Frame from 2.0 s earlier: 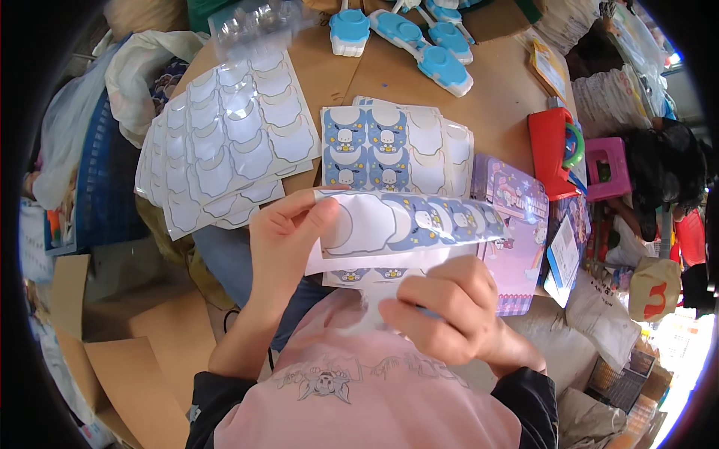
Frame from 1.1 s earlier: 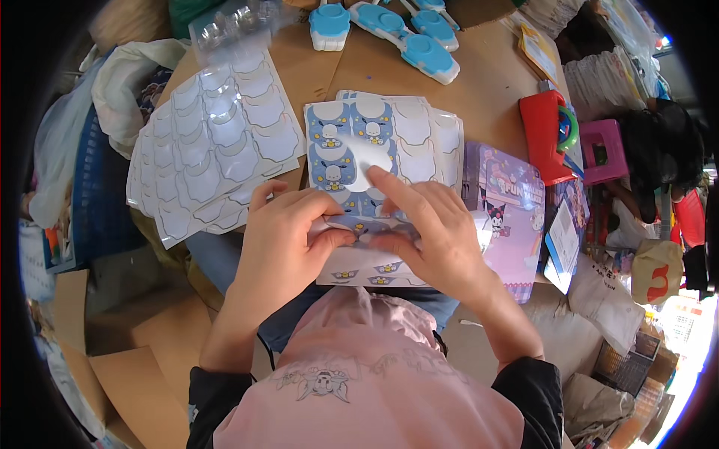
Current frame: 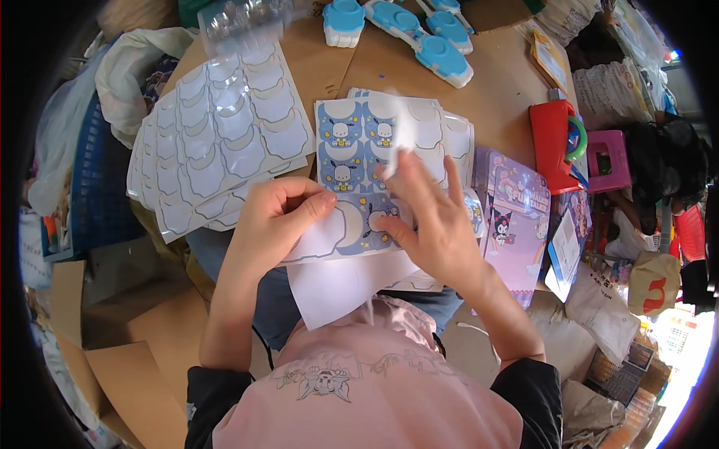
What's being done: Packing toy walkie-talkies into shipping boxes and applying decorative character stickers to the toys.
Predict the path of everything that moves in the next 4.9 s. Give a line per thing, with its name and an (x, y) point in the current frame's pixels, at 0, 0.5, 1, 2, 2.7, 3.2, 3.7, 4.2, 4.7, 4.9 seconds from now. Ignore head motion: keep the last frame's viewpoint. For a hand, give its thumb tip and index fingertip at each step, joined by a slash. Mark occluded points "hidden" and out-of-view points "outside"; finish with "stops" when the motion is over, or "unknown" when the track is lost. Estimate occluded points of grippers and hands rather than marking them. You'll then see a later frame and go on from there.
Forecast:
nearly used-up sticker sheet: (359, 241) (377, 238) (375, 228) (302, 169) (256, 154) stops
blue cartoon dog sticker: (400, 127) (344, 192) (392, 5) (311, 89) (488, 6) (511, 28) (466, 127) (484, 143) (498, 138) (482, 134)
blue cartoon dog sticker: (379, 221) (387, 213) (403, 200) (338, 242) hidden hidden hidden (412, 214) (411, 222) (403, 212)
blue and white toy walkie-talkie: (445, 61) (445, 61) (445, 61) (445, 61) (446, 56) (449, 85) (399, 181) stops
blue and white toy walkie-talkie: (344, 22) (344, 22) (344, 22) (344, 22) (344, 22) (335, 13) (342, 180) stops
left hand: (332, 200)/(333, 205) (332, 198)/(325, 191) (343, 207)/(335, 206) (258, 181)/(258, 156) (193, 87)/(172, 61) (350, 36)/outside (360, 214)/(332, 154) (390, 217)/(373, 206) (387, 227)/(374, 227) (380, 212)/(370, 213)
right hand: (385, 222)/(391, 159) (388, 239)/(350, 225) (419, 189)/(424, 47) (327, 264)/(330, 125) (450, 74)/(482, 14) (442, 108)/(509, 42) (392, 211)/(457, 139) (446, 216)/(490, 164) (429, 223)/(500, 163) (425, 214)/(489, 154)

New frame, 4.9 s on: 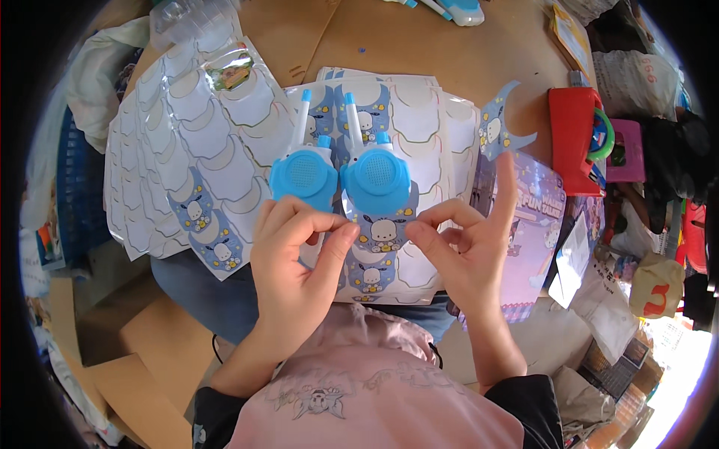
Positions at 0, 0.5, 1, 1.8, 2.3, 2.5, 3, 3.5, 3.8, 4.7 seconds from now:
blue cartoon dog sticker: (493, 129) (478, 118) (473, 116) (551, 120) (485, 108) (482, 110) (479, 112) (476, 113) (463, 112) (461, 123)
blue cartoon dog sticker: (383, 231) (383, 215) (383, 215) (412, 207) (386, 208) (386, 208) (383, 210) (383, 212) (381, 219) (382, 223)
left hand: (354, 232)/(341, 234) (351, 213)/(340, 218) (352, 212)/(341, 219) (349, 203)/(322, 177) (356, 212)/(345, 212) (356, 212)/(348, 215) (354, 214)/(346, 217) (354, 213)/(347, 217) (351, 218)/(342, 221) (349, 218)/(341, 222)
right hand: (412, 230)/(499, 155) (410, 211)/(485, 143) (411, 210)/(481, 141) (444, 213)/(564, 155) (411, 208)/(489, 133) (409, 210)/(486, 135) (407, 214)/(483, 136) (404, 215)/(478, 137) (406, 216)/(469, 136) (407, 224)/(467, 147)

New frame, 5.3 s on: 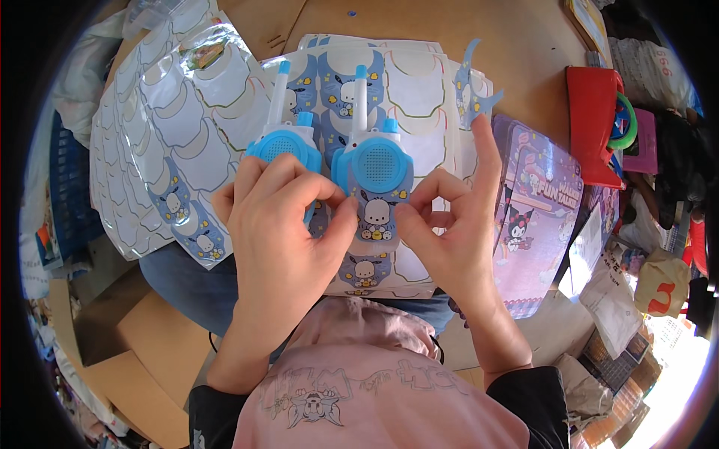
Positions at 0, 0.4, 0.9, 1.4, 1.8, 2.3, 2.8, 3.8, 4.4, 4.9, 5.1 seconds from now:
blue cartoon dog sticker: (466, 94) (468, 95) (471, 96) (468, 91) (468, 87) (461, 84) (434, 70) (396, 84) (407, 168) (412, 231) (383, 265)
blue cartoon dog sticker: (376, 212) (375, 212) (376, 210) (374, 207) (376, 207) (373, 205) (365, 206) (384, 205) (552, 92) stops
blue and white toy walkie-talkie: (376, 185) (375, 184) (375, 183) (375, 181) (377, 181) (373, 180) (369, 181) (373, 182) (545, 79) (547, 86) (547, 86)
blue and white toy walkie-talkie: (283, 167) (283, 167) (283, 167) (283, 167) (283, 167) (283, 167) (283, 167) (283, 167) (287, 185) (366, 196) (366, 196)
left hand: (339, 205)/(326, 211) (339, 207)/(328, 211) (338, 204)/(327, 208) (337, 200)/(325, 204) (342, 198)/(326, 154) (332, 177)/(326, 149) (334, 159)/(325, 151) (253, 176)/(235, 138) (318, 205)/(264, 120) (353, 248)/(324, 230) (361, 276)/(344, 276)
right hand: (409, 210)/(476, 121) (408, 209)/(476, 121) (408, 207)/(480, 122) (403, 205)/(473, 121) (405, 205)/(476, 119) (401, 204)/(472, 115) (402, 209)/(451, 107) (366, 217)/(418, 108) (529, 85)/(573, 54) (441, 231)/(440, 214) (415, 271)/(419, 248)

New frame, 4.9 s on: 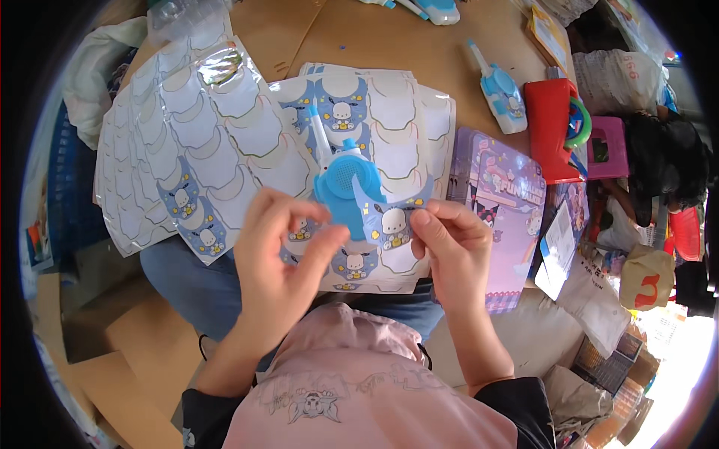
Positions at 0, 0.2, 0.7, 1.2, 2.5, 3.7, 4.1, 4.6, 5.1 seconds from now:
blue cartoon dog sticker: (392, 221) (368, 248) (369, 239) (363, 218) (365, 218) (362, 215) (359, 215) (358, 214) (364, 212)
left hand: (343, 233)/(318, 217) (349, 258)/(335, 259) (342, 250)/(331, 253) (337, 224)/(325, 234) (339, 219)/(325, 228) (337, 216)/(322, 226) (338, 215)/(323, 222) (354, 225)/(323, 227) (329, 208)/(301, 190)
right hand: (416, 218)/(415, 206) (396, 253)/(398, 235) (391, 244)/(398, 241) (385, 217)/(394, 221) (388, 216)/(397, 220) (382, 213)/(393, 218) (377, 215)/(392, 220) (372, 218)/(390, 223) (383, 220)/(405, 185)

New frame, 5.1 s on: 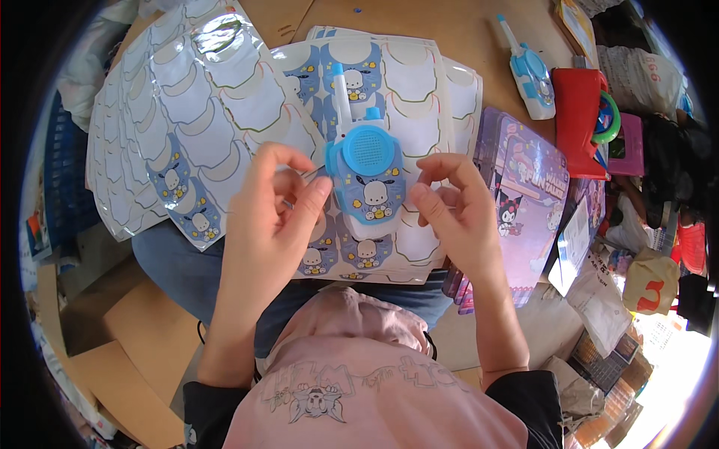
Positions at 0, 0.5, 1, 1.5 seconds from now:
blue cartoon dog sticker: (375, 194) (368, 194) (397, 151) (539, 84)
blue and white toy walkie-talkie: (370, 172) (368, 173) (387, 129) (535, 70)
left hand: (336, 190)/(305, 169) (342, 176)/(336, 134) (328, 197)/(339, 175) outside
right hand: (397, 206)/(423, 166) (393, 170)/(395, 136) (388, 171)/(395, 93) (445, 48)/outside

